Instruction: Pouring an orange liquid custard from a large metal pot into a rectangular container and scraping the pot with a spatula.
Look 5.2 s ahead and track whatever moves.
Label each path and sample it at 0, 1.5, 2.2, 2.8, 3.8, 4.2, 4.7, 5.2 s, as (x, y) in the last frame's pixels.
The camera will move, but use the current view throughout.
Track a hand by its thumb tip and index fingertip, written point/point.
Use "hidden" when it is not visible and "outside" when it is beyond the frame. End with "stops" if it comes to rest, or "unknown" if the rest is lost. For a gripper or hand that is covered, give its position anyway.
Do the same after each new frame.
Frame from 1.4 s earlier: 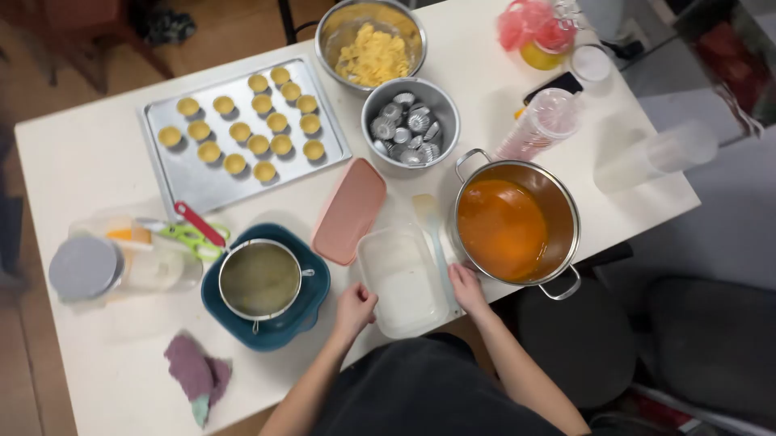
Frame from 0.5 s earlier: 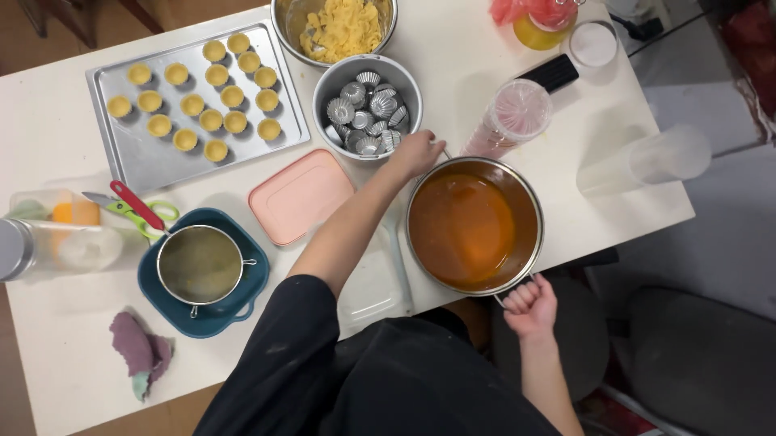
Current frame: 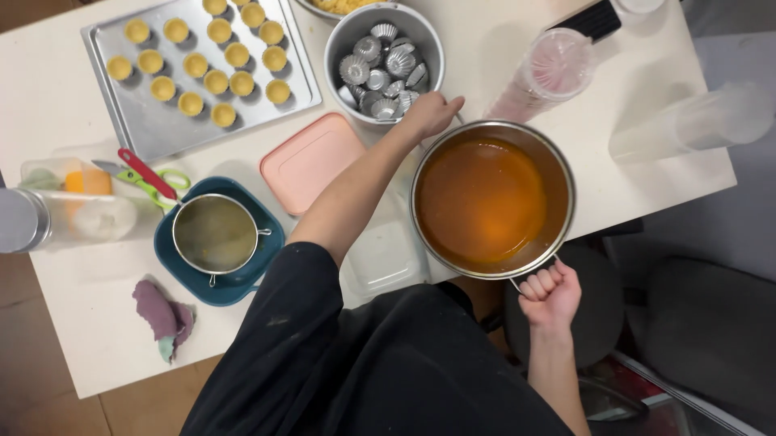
large steel pot: (492, 200) (485, 207) (487, 209) (480, 207) (471, 202) (466, 190) (442, 153) (434, 126)
left hand: (462, 100)/(442, 117) (404, 115)/(413, 130) (395, 110)/(410, 132) (393, 117)/(403, 130) (374, 122)/(390, 126) (344, 135)/(345, 155) (338, 195)/(298, 195) (330, 207)/(290, 232)
right hand: (558, 261)/(561, 285) (492, 318)/(493, 346) (473, 334)/(479, 363) (443, 348)/(458, 375) (440, 350)/(456, 369) (488, 310)/(506, 341) (519, 233)/(546, 251) (526, 175)/(560, 187)

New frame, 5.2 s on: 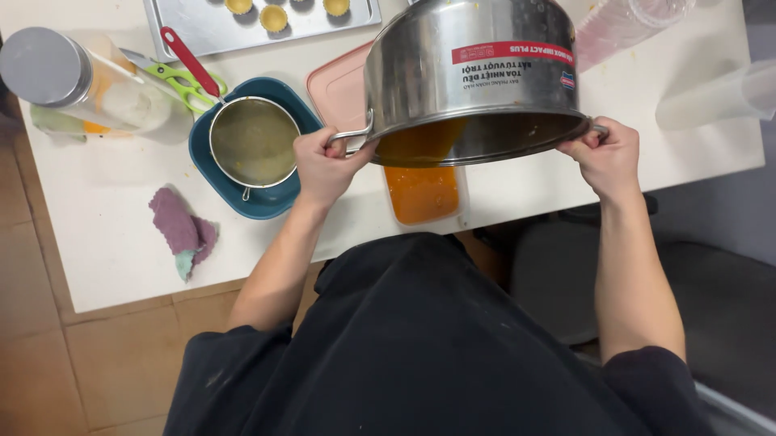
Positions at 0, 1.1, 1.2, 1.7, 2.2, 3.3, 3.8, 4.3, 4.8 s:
large steel pot: (475, 82) (464, 45) (458, 47) (453, 46) (473, 57) (461, 48) (466, 57) (474, 81) (468, 80)
pale blue silicone spatula: (462, 196) (456, 144) (457, 133) (526, 102) hidden (526, 91) (463, 133) (496, 154) (463, 160)
left hand: (371, 141)/(327, 160) (388, 157)/(359, 196) (381, 157)/(356, 196) (375, 142)/(351, 182) (389, 151)/(351, 185) (380, 154)/(346, 193) (377, 157)/(343, 198) (374, 182)/(340, 215) (380, 176)/(345, 215)
right hand: (559, 142)/(593, 155) (453, 177)/(463, 155) (463, 168)/(471, 151) (550, 155)/(549, 133) (500, 92)/(493, 78) (530, 123)/(533, 91) (480, 161)/(473, 133) (505, 172)/(499, 142) (484, 189)/(479, 162)

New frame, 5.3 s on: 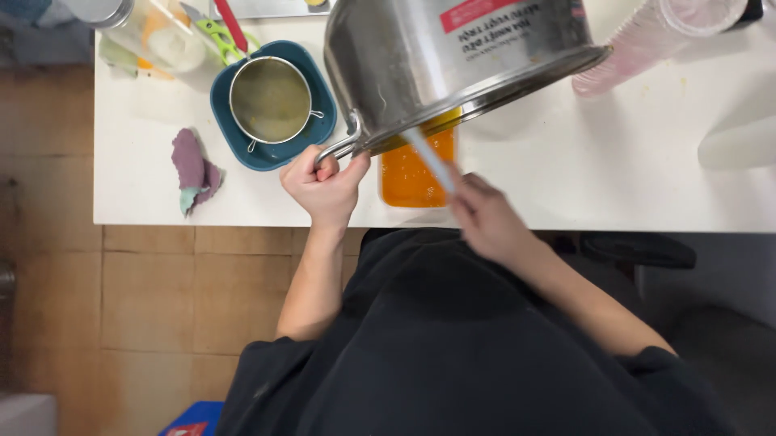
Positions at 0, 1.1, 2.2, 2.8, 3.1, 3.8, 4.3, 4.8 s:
large steel pot: (461, 61) (461, 56) (469, 62) (467, 50) (459, 51) (463, 62) (453, 58) (445, 43)
pale blue silicone spatula: (428, 157) (477, 148) (513, 123) (474, 136) (426, 152) (415, 170) (415, 166) (524, 72)
left hand: (358, 149)/(321, 182) (355, 149)/(314, 181) (353, 139)/(306, 171) (352, 138)/(310, 173) (355, 132)/(316, 169) (355, 136)/(313, 172) (348, 136)/(305, 174) (338, 111)/(291, 160)
right hand: (452, 196)/(445, 158) (489, 181)/(487, 148) (522, 139)/(515, 115) (486, 174)/(486, 147) (448, 202)/(443, 171) (447, 229)/(440, 193) (443, 223)/(438, 188) (527, 127)/(534, 84)

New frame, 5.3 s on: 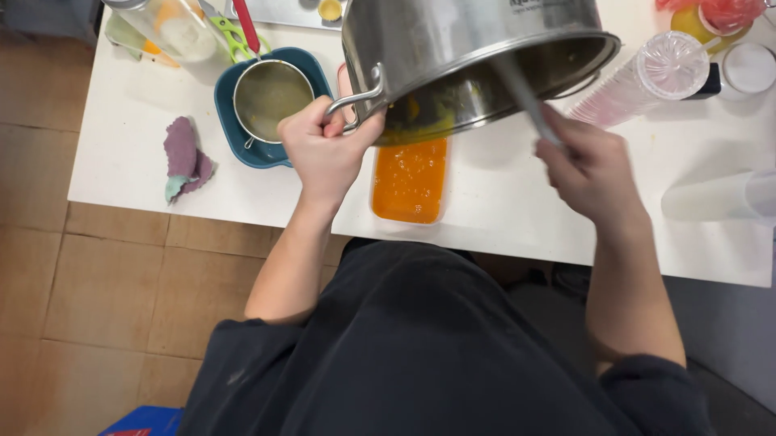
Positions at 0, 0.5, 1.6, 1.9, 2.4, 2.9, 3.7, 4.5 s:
pale blue silicone spatula: (526, 99) (538, 113) (408, 173) (411, 152) (418, 159) (478, 112) (454, 138) (466, 122)
left hand: (377, 106)/(327, 141) (386, 99)/(344, 121) (355, 97)/(304, 128) (350, 97)/(300, 132) (349, 108)/(302, 140) (370, 102)/(320, 131) (361, 71)/(304, 101) (391, 81)/(361, 93)
right hand: (539, 147)/(538, 105) (536, 148)/(537, 112) (425, 221)/(415, 179) (423, 206)/(417, 175) (429, 210)/(425, 179) (497, 150)/(501, 135) (496, 173)/(489, 159) (490, 163)/(489, 147)

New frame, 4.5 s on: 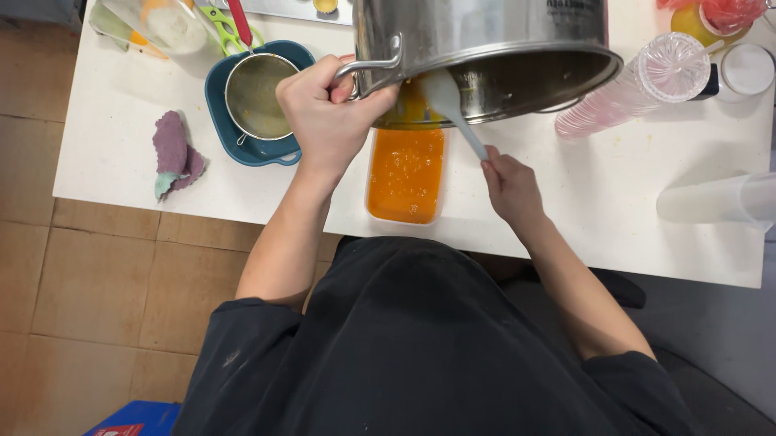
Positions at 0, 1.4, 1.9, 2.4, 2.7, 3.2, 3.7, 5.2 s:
large steel pot: (483, 56) (483, 57) (478, 61) (482, 59) (471, 54) (462, 52) (455, 50) (464, 55)
pale blue silicone spatula: (461, 122) (462, 161) (446, 164) (448, 167) (500, 136) (485, 104) (512, 90) (472, 138)
left hand: (386, 78)/(356, 90) (379, 76)/(327, 111) (379, 80)/(345, 103) (381, 79)/(344, 100) (368, 74)/(316, 109) (383, 72)/(335, 104) (394, 79)/(352, 106) (369, 82)/(317, 113)
right hand: (484, 164)/(483, 148) (489, 206)/(488, 190) (472, 210)/(470, 193) (476, 215)/(478, 201) (520, 202)/(520, 183) (503, 157)/(505, 128) (522, 152)/(530, 115) (510, 184)/(506, 163)

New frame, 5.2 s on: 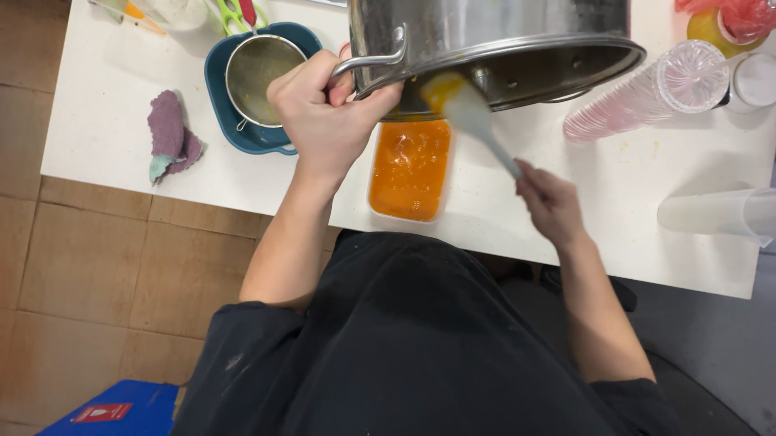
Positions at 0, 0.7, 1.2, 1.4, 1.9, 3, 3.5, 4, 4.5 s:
large steel pot: (491, 51) (503, 57) (497, 51) (498, 52) (499, 46) outside (506, 39) (527, 67) (494, 52)
pale blue silicone spatula: (483, 133) (473, 116) (463, 153) (482, 162) (482, 138) (570, 41) (482, 106) (407, 152) (390, 150)
left hand: (386, 74)/(330, 106) (402, 79)/(377, 78) (390, 70)/(343, 98) (388, 72)/(331, 106) (387, 76)/(331, 112) (381, 53)/(325, 96) (388, 51)/(327, 86) (357, 65)/(313, 95) (359, 74)/(303, 104)
right hand: (519, 183)/(516, 161) (494, 156)/(495, 134) (503, 193)/(500, 173) (516, 202)/(516, 182) (507, 192)/(510, 174) (568, 86)/(574, 52) (506, 168)/(506, 133) (412, 210)/(408, 168) (399, 220)/(406, 173)

